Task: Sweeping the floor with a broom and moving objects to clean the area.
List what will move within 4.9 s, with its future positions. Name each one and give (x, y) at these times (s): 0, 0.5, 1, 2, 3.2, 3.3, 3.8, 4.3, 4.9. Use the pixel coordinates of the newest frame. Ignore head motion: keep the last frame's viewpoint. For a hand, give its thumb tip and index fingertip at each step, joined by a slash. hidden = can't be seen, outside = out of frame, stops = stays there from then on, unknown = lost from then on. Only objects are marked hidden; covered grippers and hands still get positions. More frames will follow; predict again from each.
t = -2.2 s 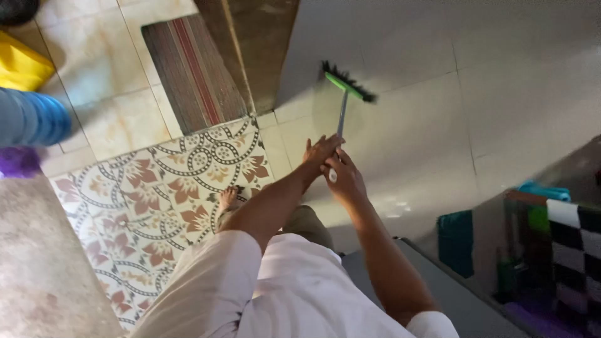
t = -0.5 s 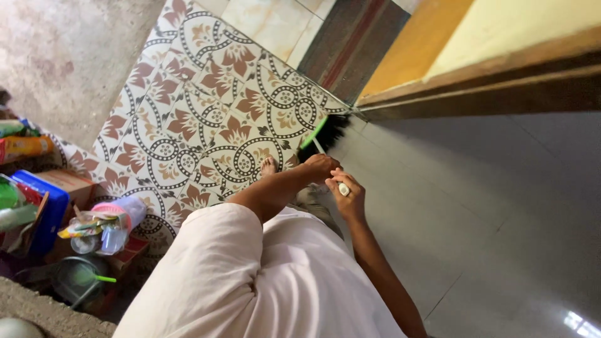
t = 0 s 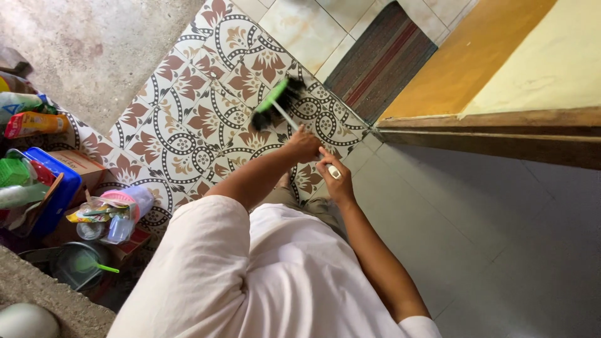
green broom with black bristles and grey handle: (280, 109) (305, 131) (275, 132) (302, 111) (307, 275) (309, 280) (250, 218) (265, 269) (238, 212)
left hand: (317, 159)/(315, 154) (348, 178)/(350, 166) (319, 154)/(320, 154) (348, 106)/(347, 105) (312, 210)/(309, 204) (311, 225)/(311, 218) (285, 187)/(282, 181) (292, 219)/(281, 215) (256, 177)/(254, 170)
right hand: (317, 164)/(320, 165) (335, 186)/(341, 187) (304, 161)/(308, 166) (343, 107)/(343, 110) (317, 216)/(314, 221) (319, 234)/(316, 239) (309, 234)/(307, 241) (306, 243)/(303, 248) (273, 184)/(273, 187)

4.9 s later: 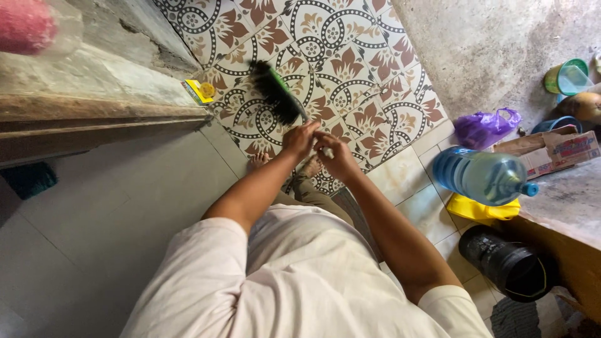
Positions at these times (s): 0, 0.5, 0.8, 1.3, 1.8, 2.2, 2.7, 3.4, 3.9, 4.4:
green broom with black bristles and grey handle: (286, 100) (372, 94) (307, 141) (371, 113) (384, 115) (343, 141) (409, 99) (207, 17) outside outside
left hand: (313, 126)/(317, 124) (386, 130)/(388, 123) (352, 170)/(352, 165) (378, 145)/(382, 134) (412, 166)/(410, 155) (369, 171)/(372, 165) (395, 157)/(408, 138) (269, 62)/(270, 55) (307, 44)/(312, 45) (323, 45)/(320, 38)
right hand: (315, 151)/(311, 150) (394, 163)/(393, 155) (379, 188)/(377, 184) (387, 165)/(382, 160) (434, 195)/(434, 192) (387, 186)/(383, 178) (407, 171)/(405, 163) (275, 69)/(274, 63) (294, 33)/(297, 28) (313, 22)/(311, 18)

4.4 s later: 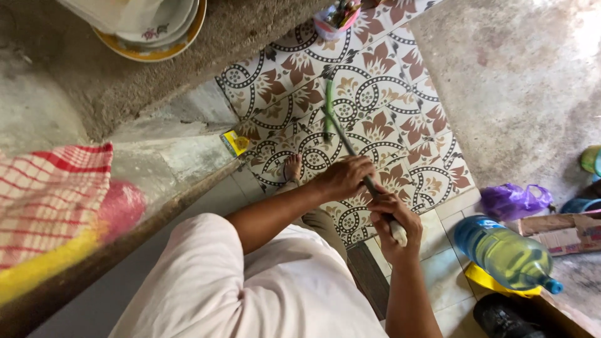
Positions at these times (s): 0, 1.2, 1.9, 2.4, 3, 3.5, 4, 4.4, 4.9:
green broom with black bristles and grey handle: (336, 126) (268, 49) (300, 82) (294, 49) (366, 89) (275, 84) (279, 60) (330, 95) (282, 105)
left hand: (372, 185)/(369, 174) (267, 73)/(274, 70) (321, 139)/(326, 137) (296, 94)/(296, 88) (378, 147)/(371, 146) (299, 125)/(301, 123) (273, 82)/(283, 69) (339, 150)/(343, 147) (306, 158)/(306, 154)
right hand: (374, 213)/(373, 210) (283, 92)/(281, 88) (347, 162)/(341, 160) (311, 113)/(308, 109) (385, 156)/(375, 161) (319, 142)/(313, 139) (282, 96)/(279, 99) (342, 160)/(333, 160) (323, 170)/(316, 165)

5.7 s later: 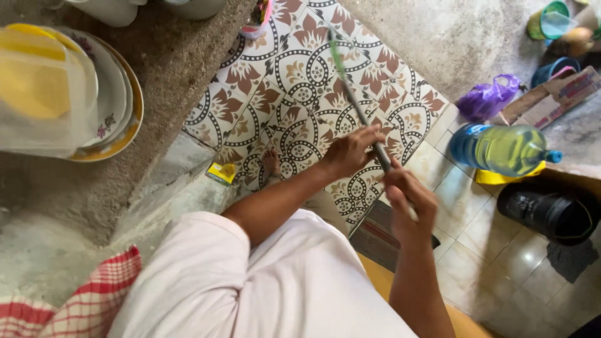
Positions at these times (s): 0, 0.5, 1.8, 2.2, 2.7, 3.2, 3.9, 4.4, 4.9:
green broom with black bristles and grey handle: (352, 96) (263, 156) (340, 160) (388, 107) (361, 123) (307, 58) (442, 19) (370, 52) (478, 62)
left hand: (384, 147)/(384, 140) (311, 163)/(303, 158) (370, 170)/(369, 170) (396, 131)/(394, 135) (391, 150)/(389, 142) (340, 106)/(332, 83) (420, 103)/(428, 92) (383, 101)/(388, 101) (426, 110)/(435, 106)
right hand: (388, 187)/(383, 191) (332, 174)/(323, 170) (402, 184)/(394, 181) (413, 159)/(407, 161) (447, 167)/(437, 173) (356, 95)/(348, 94) (468, 93)/(460, 101) (412, 92)/(406, 92) (466, 105)/(460, 109)

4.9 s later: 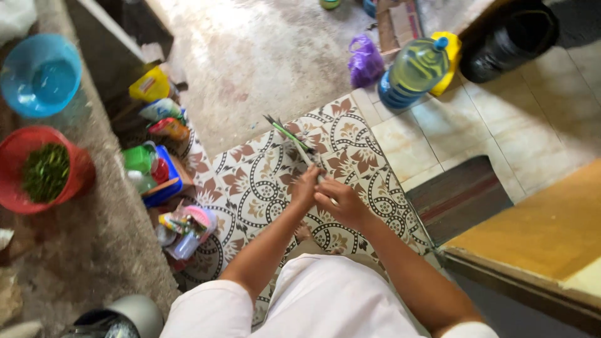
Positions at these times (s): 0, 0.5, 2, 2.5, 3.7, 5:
green broom with black bristles and grey handle: (300, 147) (424, 247) (471, 296) (390, 227) (358, 131) (359, 88)
left hand: (321, 180)/(323, 172) (422, 291)/(436, 276) (444, 296)/(452, 292) (410, 256)/(398, 242) (374, 180)/(372, 178) (374, 135)/(372, 135)
right hand: (316, 197)/(319, 198) (443, 287)/(440, 296) (507, 315)/(491, 316) (475, 278)/(462, 284) (411, 185)/(400, 185) (404, 127)/(392, 133)

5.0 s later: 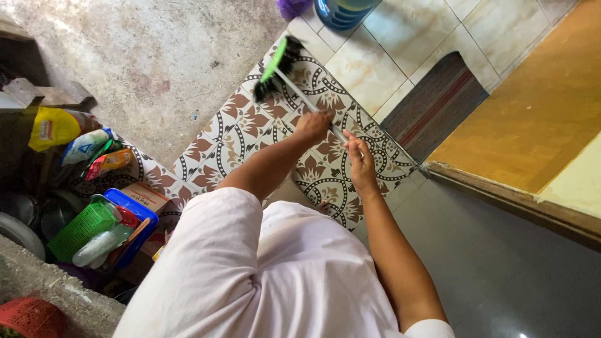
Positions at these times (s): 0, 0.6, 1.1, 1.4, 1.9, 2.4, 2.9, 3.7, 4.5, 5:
green broom with black bristles and grey handle: (289, 84) (328, 141) (255, 114) (243, 83) (330, 132) (294, 82) (389, 91) (216, 37) (200, 189) (184, 166)
left hand: (327, 125)/(325, 123) (361, 170)/(362, 167) (303, 147)/(304, 144) (307, 129)/(305, 129) (362, 149)/(367, 142) (333, 104)/(334, 102) (435, 113)/(434, 101) (286, 52)/(290, 54) (230, 121)/(226, 115) (209, 100)/(211, 106)
right hand: (355, 143)/(345, 147) (366, 182)/(363, 193) (320, 162)/(318, 168) (324, 159)/(321, 163) (373, 160)/(374, 161) (365, 120)/(363, 121) (496, 125)/(483, 127) (300, 51)/(298, 56) (204, 93)/(212, 100) (183, 118)/(186, 119)

